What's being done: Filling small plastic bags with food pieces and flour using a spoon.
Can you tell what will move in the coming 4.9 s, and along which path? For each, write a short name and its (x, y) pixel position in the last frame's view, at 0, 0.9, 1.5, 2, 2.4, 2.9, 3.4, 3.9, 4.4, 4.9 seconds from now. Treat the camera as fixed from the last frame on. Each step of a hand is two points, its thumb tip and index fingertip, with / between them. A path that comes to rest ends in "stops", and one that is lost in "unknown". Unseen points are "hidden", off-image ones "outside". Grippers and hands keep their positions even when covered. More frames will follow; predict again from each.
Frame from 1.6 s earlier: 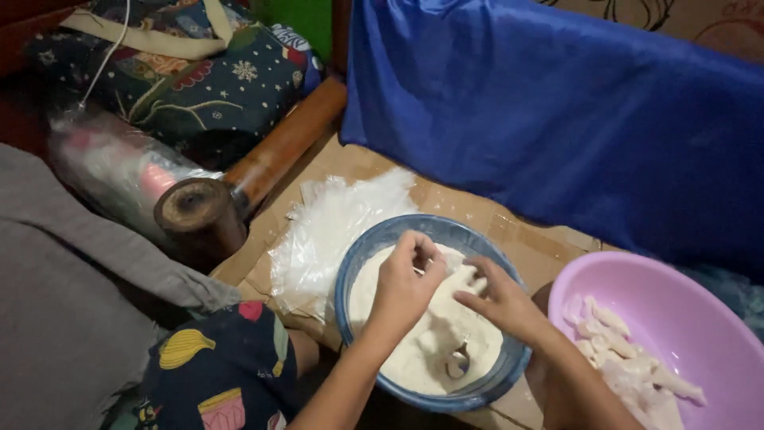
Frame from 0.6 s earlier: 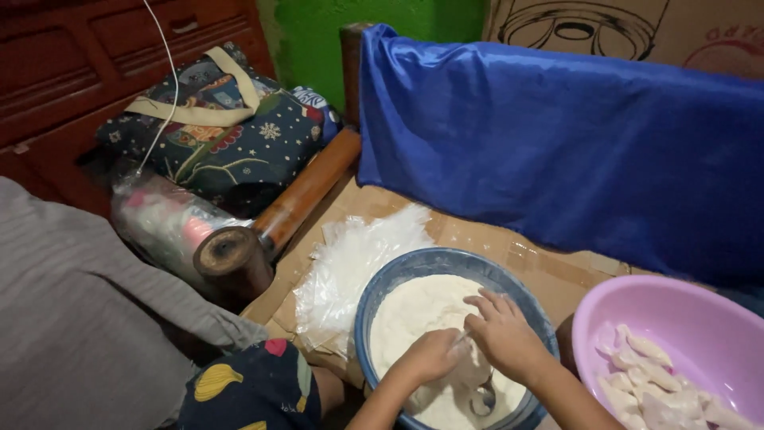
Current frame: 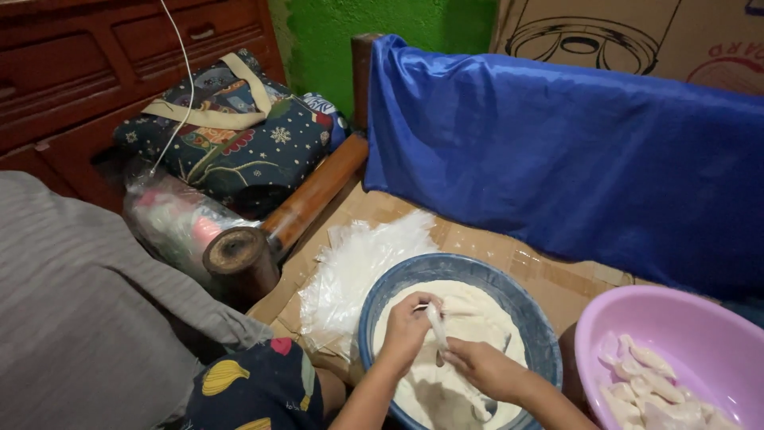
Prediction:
small plastic bag of flour: (437, 328) (447, 344) (452, 348) (448, 341) (467, 361) (452, 346) (458, 344) (672, 326) hidden hidden
left hand: (434, 310)/(440, 306) (434, 332)/(439, 324) (447, 335)/(451, 325) (454, 347)/(451, 344) (465, 358)/(466, 362) (457, 345)/(449, 349) (456, 337)/(460, 344) (367, 285)/(351, 262) (347, 310)/(347, 312) (340, 278)/(339, 274)
right hand: (450, 357)/(450, 365) (460, 331)/(447, 327) (453, 348)/(458, 337) (464, 341)/(464, 336) (477, 361)/(475, 358) (462, 344)/(463, 348) (466, 338)/(469, 343) (672, 334)/(679, 342) (594, 347)/(601, 331) (591, 337)/(597, 322)

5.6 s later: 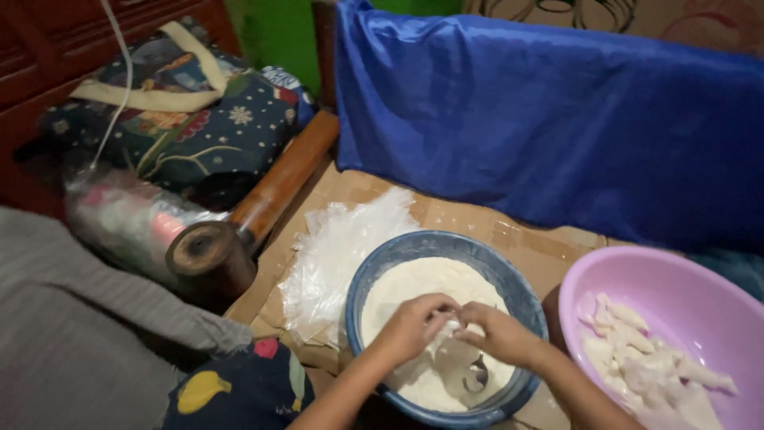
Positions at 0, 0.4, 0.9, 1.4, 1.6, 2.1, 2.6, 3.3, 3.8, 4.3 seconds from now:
small clear plastic bag: (449, 328) (450, 312) (452, 292) (433, 331) (431, 337) (428, 309) (424, 298) (438, 317) (435, 310) (442, 307)
left hand: (445, 317)/(453, 309) (442, 329)/(455, 322) (406, 283)/(412, 278) (434, 326)/(437, 319) (421, 325)/(428, 310) (376, 296)/(378, 293) (363, 276)/(362, 278) (432, 309)/(434, 310) (423, 303)/(419, 294) (440, 315)/(438, 313)
right hand: (464, 337)/(460, 329) (446, 323)/(434, 309) (507, 299)/(493, 297) (446, 320)/(431, 317) (451, 331)/(452, 340) (492, 306)/(488, 306) (491, 294)/(489, 299) (445, 315)/(444, 328) (448, 316)/(447, 315) (451, 305)/(447, 312)

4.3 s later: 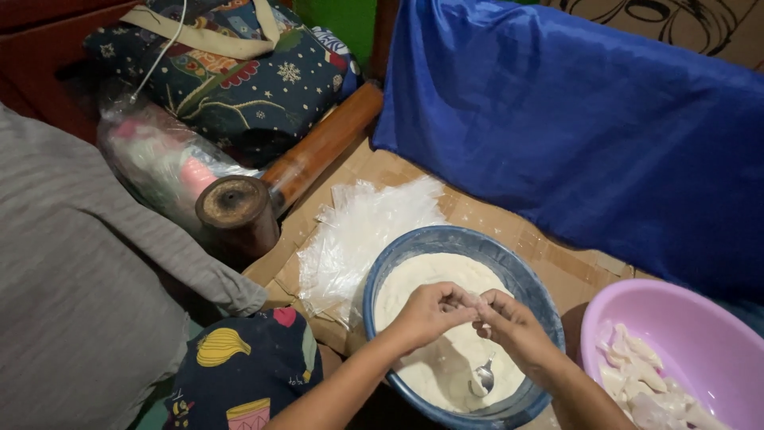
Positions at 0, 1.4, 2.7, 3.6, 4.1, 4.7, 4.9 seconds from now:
left hand: (473, 314)/(469, 311) (478, 314)/(467, 294) (467, 316)/(469, 314) (471, 312)/(473, 306) (468, 320)/(467, 317) (469, 322)/(472, 317) (457, 322)/(463, 324)
right hand: (482, 305)/(475, 312) (483, 313)/(479, 304) (480, 311)/(477, 301) (484, 313)/(485, 296) (483, 320)/(491, 312) (479, 328)/(478, 321) (480, 327)/(479, 319)

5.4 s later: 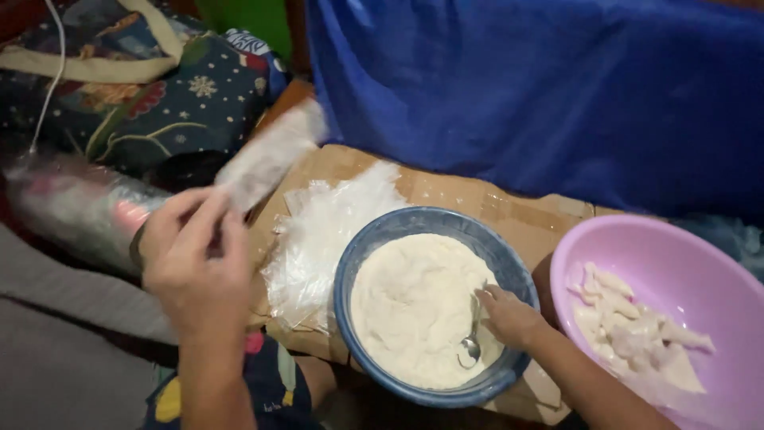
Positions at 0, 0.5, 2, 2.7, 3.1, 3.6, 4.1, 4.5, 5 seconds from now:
metal spoon: (474, 332) (480, 307) (477, 308) (486, 308) (477, 306) (458, 301) (457, 312) (453, 313) (421, 316)
small clear plastic bag: (270, 158) (325, 212) (350, 272) (352, 282) (355, 275) (358, 285) (348, 296) (353, 293) (358, 292)
left hand: (240, 220)/(235, 199) (305, 234)/(309, 219) (383, 276)/(382, 268) (397, 286)/(397, 280) (399, 292)/(400, 281) (409, 305)/(411, 287) (399, 299)/(402, 286) (403, 302)/(406, 290) (405, 315)/(413, 301)
right hand: (488, 325)/(478, 293) (463, 334)/(451, 314) (499, 299)/(489, 286) (513, 304)/(508, 301) (522, 307)/(509, 302) (524, 306)/(506, 301) (519, 312)/(499, 310) (513, 315)/(496, 313) (443, 316)/(445, 310)

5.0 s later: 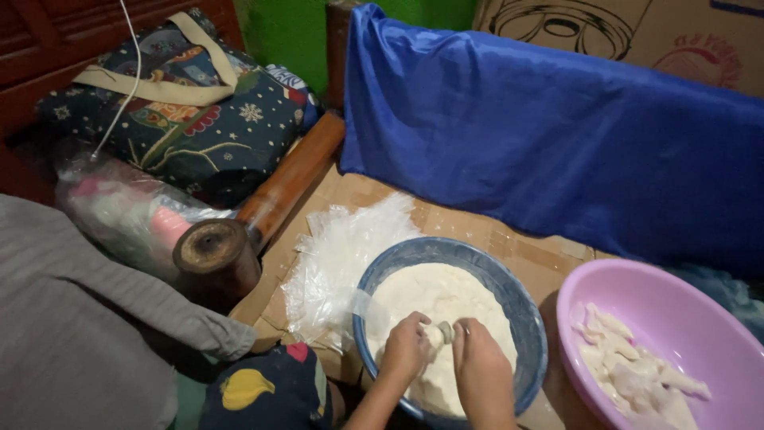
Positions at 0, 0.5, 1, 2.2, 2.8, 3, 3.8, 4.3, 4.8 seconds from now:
metal spoon: (448, 333) (459, 354) (468, 336) (471, 342) (503, 332) (498, 335) (475, 354) (494, 344) (504, 340)
small clear plastic bag: (376, 315) (368, 310) (375, 312) (414, 304) (415, 314) (431, 325) (431, 310) (426, 318) (435, 335)
left hand: (420, 340)/(427, 327) (411, 326)/(413, 309) (421, 334)/(425, 316) (416, 315)/(418, 294) (418, 323)/(422, 302) (437, 336)/(439, 315) (433, 325)/(436, 303) (428, 328)/(432, 306) (436, 342)/(440, 317)
right hand: (461, 338)/(462, 334) (505, 341)/(490, 342) (515, 337)/(499, 337) (501, 330)/(497, 332) (560, 329)/(539, 327) (551, 332)/(532, 332) (493, 346)/(493, 344) (555, 339)/(538, 338) (561, 342)/(541, 341)

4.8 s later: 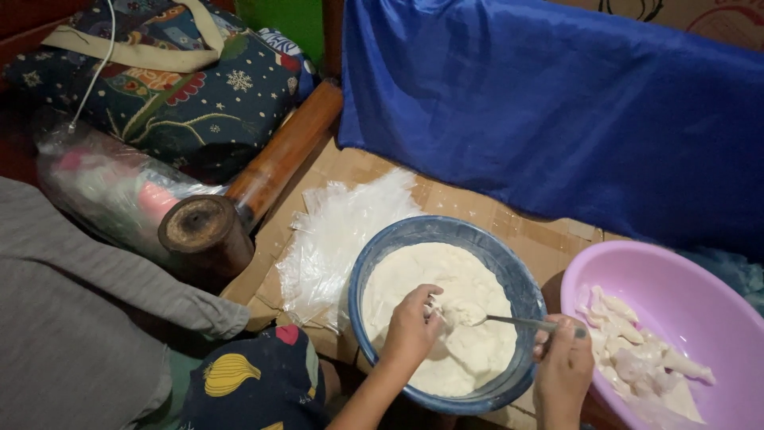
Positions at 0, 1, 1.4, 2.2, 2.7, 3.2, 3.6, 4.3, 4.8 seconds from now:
metal spoon: (506, 320) (473, 328) (489, 328) (463, 348) (454, 341) (562, 279) (542, 271) (506, 286) (512, 278)
small clear plastic bag: (434, 313) (458, 334) (451, 324) (456, 276) (433, 286) (478, 282) (475, 275) (487, 302) (466, 295)
left hand: (435, 320)/(440, 295) (449, 339)/(470, 316) (439, 333)/(454, 307) (451, 282)/(463, 260) (425, 288)/(436, 265) (471, 289)/(482, 262) (468, 284)/(476, 258) (480, 307)/(489, 295) (456, 303)/(465, 284)
right hand: (566, 324)/(544, 322) (492, 325)/(488, 321) (509, 335)/(505, 329) (504, 325)/(494, 329) (499, 326)/(483, 329) (626, 278)/(613, 274) (601, 261)/(587, 260) (528, 270)/(534, 269) (549, 269)/(546, 270)

